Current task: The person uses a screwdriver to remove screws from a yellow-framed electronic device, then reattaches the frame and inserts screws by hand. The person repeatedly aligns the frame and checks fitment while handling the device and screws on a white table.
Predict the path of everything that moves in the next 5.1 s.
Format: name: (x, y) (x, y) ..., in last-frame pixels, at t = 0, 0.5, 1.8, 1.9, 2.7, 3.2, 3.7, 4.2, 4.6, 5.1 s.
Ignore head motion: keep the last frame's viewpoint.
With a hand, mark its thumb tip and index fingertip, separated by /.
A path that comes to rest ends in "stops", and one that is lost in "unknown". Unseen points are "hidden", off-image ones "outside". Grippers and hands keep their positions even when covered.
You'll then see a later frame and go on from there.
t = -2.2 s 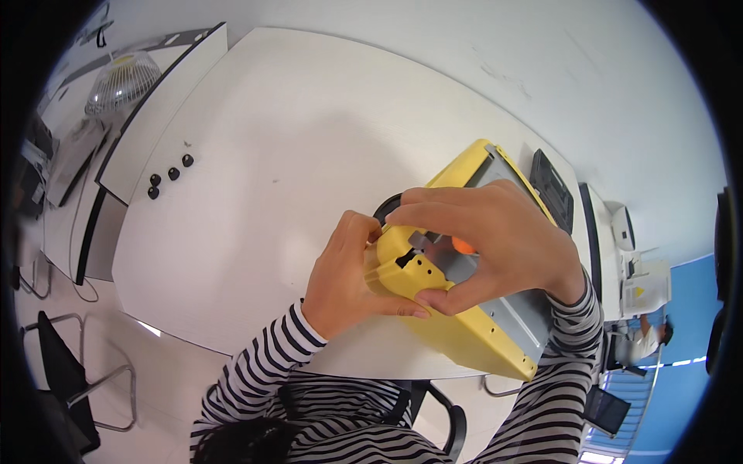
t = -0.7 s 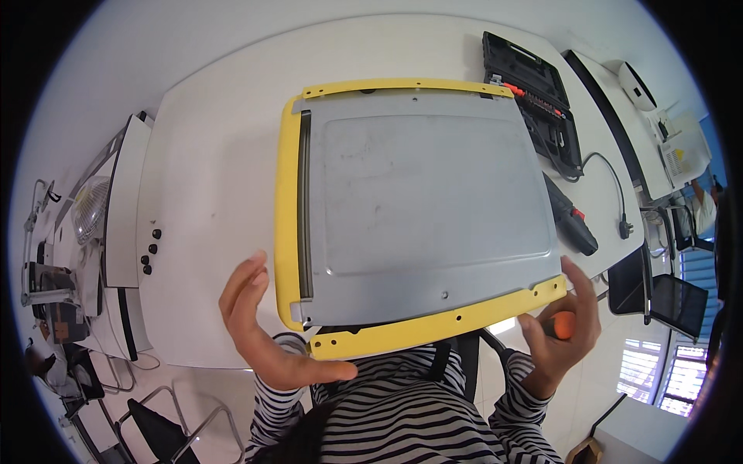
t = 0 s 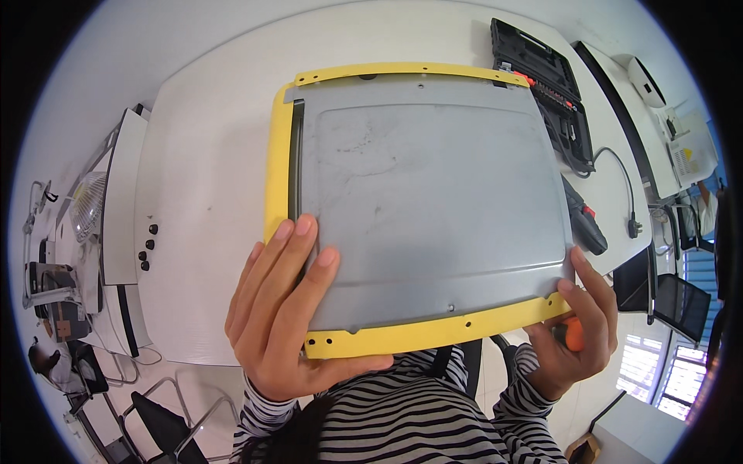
yellow toaster oven with grey metal base: (420, 200) (417, 199) (423, 206) (423, 205) (427, 208) (430, 213) (449, 228) (419, 185) (403, 199) (380, 214)
orange and black screwdriver: (571, 334) (573, 332) (563, 326) (563, 325) (569, 329) (570, 327) (576, 346) (485, 360) (508, 320) (543, 252)
left hand: (398, 350)/(328, 248) (402, 387)/(312, 257) (370, 337)/(292, 229) (368, 335)/(293, 229) (377, 342)/(372, 309) (374, 344)/(364, 314) (322, 350)/(293, 233) (323, 46)/(339, 76) (226, 112)/(282, 121) (190, 294)/(236, 226)
right hand: (513, 314)/(563, 277) (520, 329)/(566, 285) (524, 305)/(574, 250) (525, 302)/(574, 250) (533, 303)/(571, 274) (529, 303)/(568, 277) (540, 310)/(588, 290) (451, 344)/(471, 329) (498, 311)/(505, 288) (516, 201)/(506, 170)

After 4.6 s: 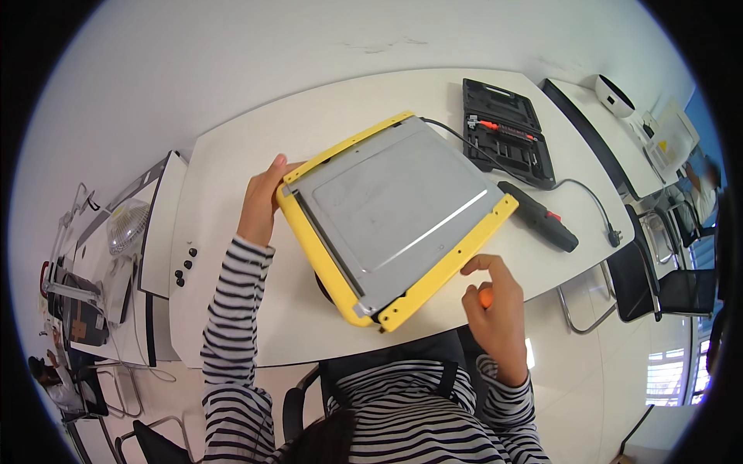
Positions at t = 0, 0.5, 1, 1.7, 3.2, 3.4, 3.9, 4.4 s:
yellow toaster oven with grey metal base: (392, 213) (378, 216) (375, 215) (382, 222) stops
orange and black screwdriver: (484, 298) (505, 245) (519, 216) (538, 163) (519, 317) (521, 322) (530, 319) (525, 323)
black rubber foot: (180, 282) (180, 282) (180, 282) (180, 282) (182, 281) (182, 282) (219, 290) (222, 289)
left hand: (280, 155)/(311, 167) (249, 257)/(280, 230) (323, 344)/(311, 295) (282, 287)/(231, 237) (184, 284)/(178, 278) (189, 281)/(183, 277) (224, 290)/(218, 280) (225, 293)/(220, 289)
right hand: (475, 293)/(475, 271) (475, 210)/(466, 190) (418, 160)/(409, 149) (524, 115)/(515, 94) (532, 274)/(553, 246) (534, 280)/(553, 253) (541, 281)/(556, 254) (535, 289)/(545, 265)

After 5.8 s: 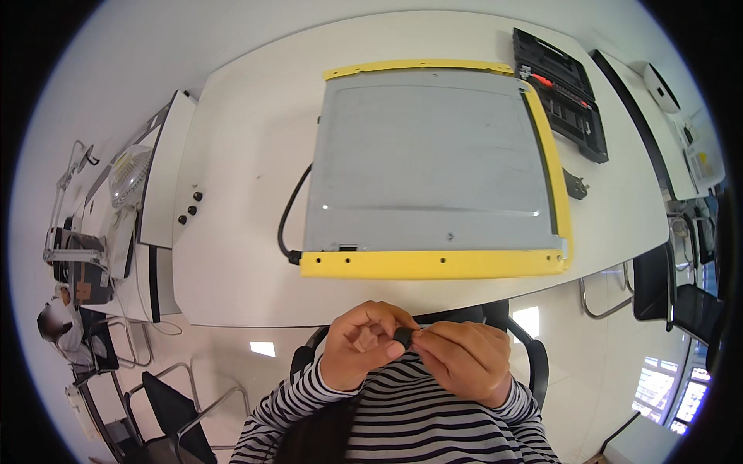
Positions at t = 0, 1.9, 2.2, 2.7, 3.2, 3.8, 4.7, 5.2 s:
orange and black screwdriver: hidden hidden hidden hidden hidden (552, 352) (577, 291) (577, 287)
black rubber foot: (403, 338) (440, 339) (451, 339) (429, 309) (420, 290) stops
left hand: (399, 349)/(392, 331) (420, 333)/(437, 321) (428, 332)/(448, 322) (382, 331)/(397, 311) (358, 328)/(365, 309) (326, 298)/(276, 224) (343, 290)/(326, 216) (324, 286)/(296, 212)
right hand: (423, 341)/(425, 332) (444, 348)/(445, 323) (452, 347)/(456, 322) (435, 317)/(436, 299) (430, 299)/(427, 280) (521, 323)/(569, 294) (544, 276)/(579, 230) (523, 274)/(560, 225)

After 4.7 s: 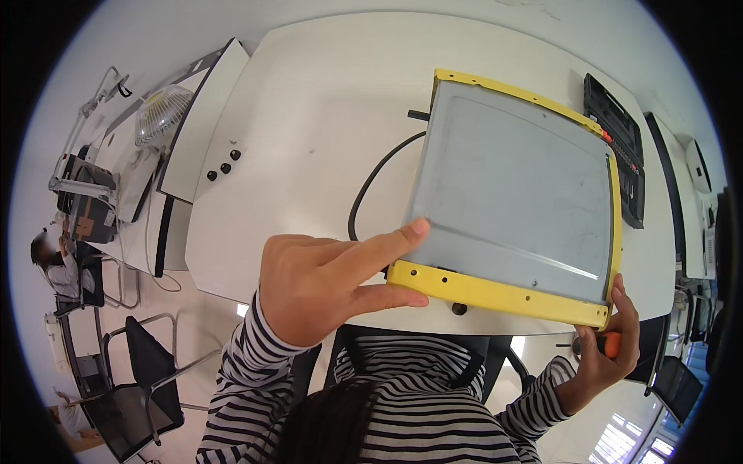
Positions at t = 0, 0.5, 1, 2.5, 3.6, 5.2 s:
yellow toaster oven with grey metal base: (517, 195) (527, 205) (517, 205) (509, 204) (522, 203) (508, 209)
orange and black screwdriver: (598, 345) (603, 342) (597, 343) (577, 345) hidden (583, 337)
left hand: (409, 303)/(416, 224) (384, 293)/(381, 210) (330, 268)/(313, 223) (545, 86)/(512, 71) (574, 108)/(524, 98) (414, 317)/(364, 261)
right hand: (573, 323)/(614, 292) (564, 321)/(606, 286) (561, 327)/(608, 279) (558, 323)/(599, 278) (557, 323)/(594, 276) (618, 303)/(623, 253)

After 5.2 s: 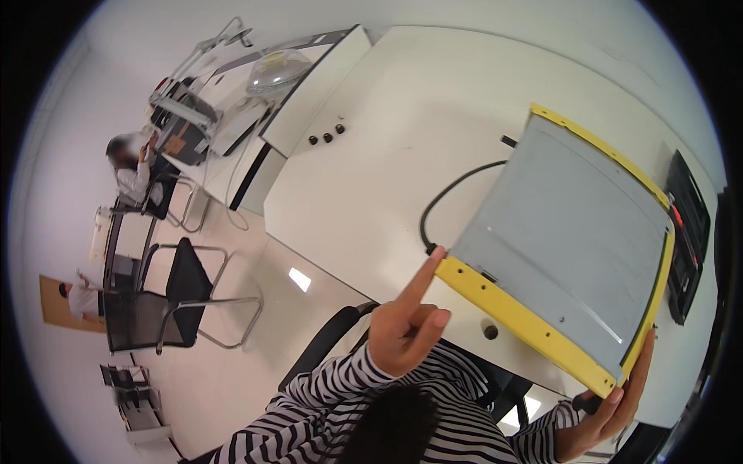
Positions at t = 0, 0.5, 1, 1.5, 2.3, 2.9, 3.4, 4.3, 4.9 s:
yellow toaster oven with grey metal base: (563, 249) (569, 244) (566, 244) (564, 236) (567, 240) (570, 248) stops
orange and black screwdriver: (587, 404) (592, 400) hidden hidden (586, 406) (607, 405) stops
left hand: (448, 315)/(425, 251) (446, 283)/(441, 236) (473, 287)/(464, 226) (483, 292)/(483, 206) (467, 308)/(476, 218) (452, 306)/(451, 215) (539, 388)/(593, 347) (555, 385)/(608, 357) (550, 387)/(605, 356)

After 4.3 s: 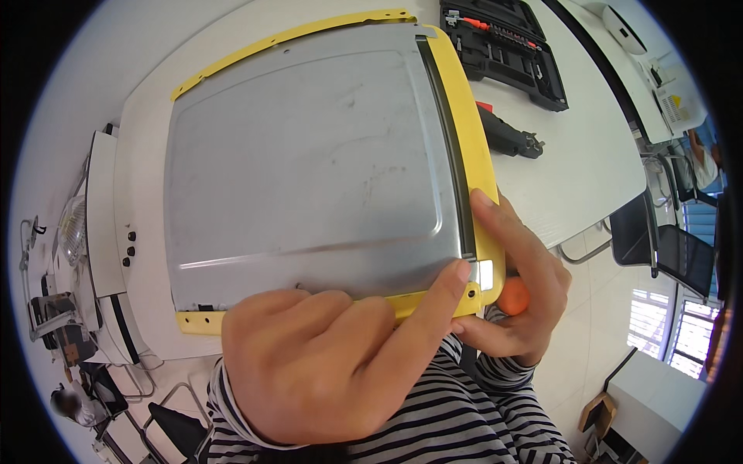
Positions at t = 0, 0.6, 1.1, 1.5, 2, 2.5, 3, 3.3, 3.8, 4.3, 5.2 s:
orange and black screwdriver: (511, 297) (506, 301) (508, 302) (533, 334) (533, 338) (532, 343) (532, 348) (532, 337) (534, 335) (535, 343) (551, 341)
black rubber foot: (348, 299) (348, 299) (348, 299) (348, 299) (348, 299) (354, 322) (484, 298) (477, 294) (474, 297) (479, 299) (613, 307)
left hand: (412, 334)/(447, 263) (411, 338)/(443, 263) (351, 439)/(377, 432) (321, 378)/(327, 368) (312, 361)/(317, 344) (302, 357)/(312, 340) (322, 361)/(323, 346) (338, 364)/(348, 354) (357, 391)/(388, 376) (364, 408)/(334, 397) (316, 362)/(339, 351)
right hand: (432, 328)/(487, 197) (438, 319)/(483, 198) (437, 305)/(493, 187) (468, 324)/(542, 221) (380, 351)/(371, 333) (372, 326)/(366, 312) (458, 304)/(504, 264) (453, 301)/(493, 262) (447, 310)/(486, 265) (454, 305)/(490, 265) (614, 322)/(598, 262)

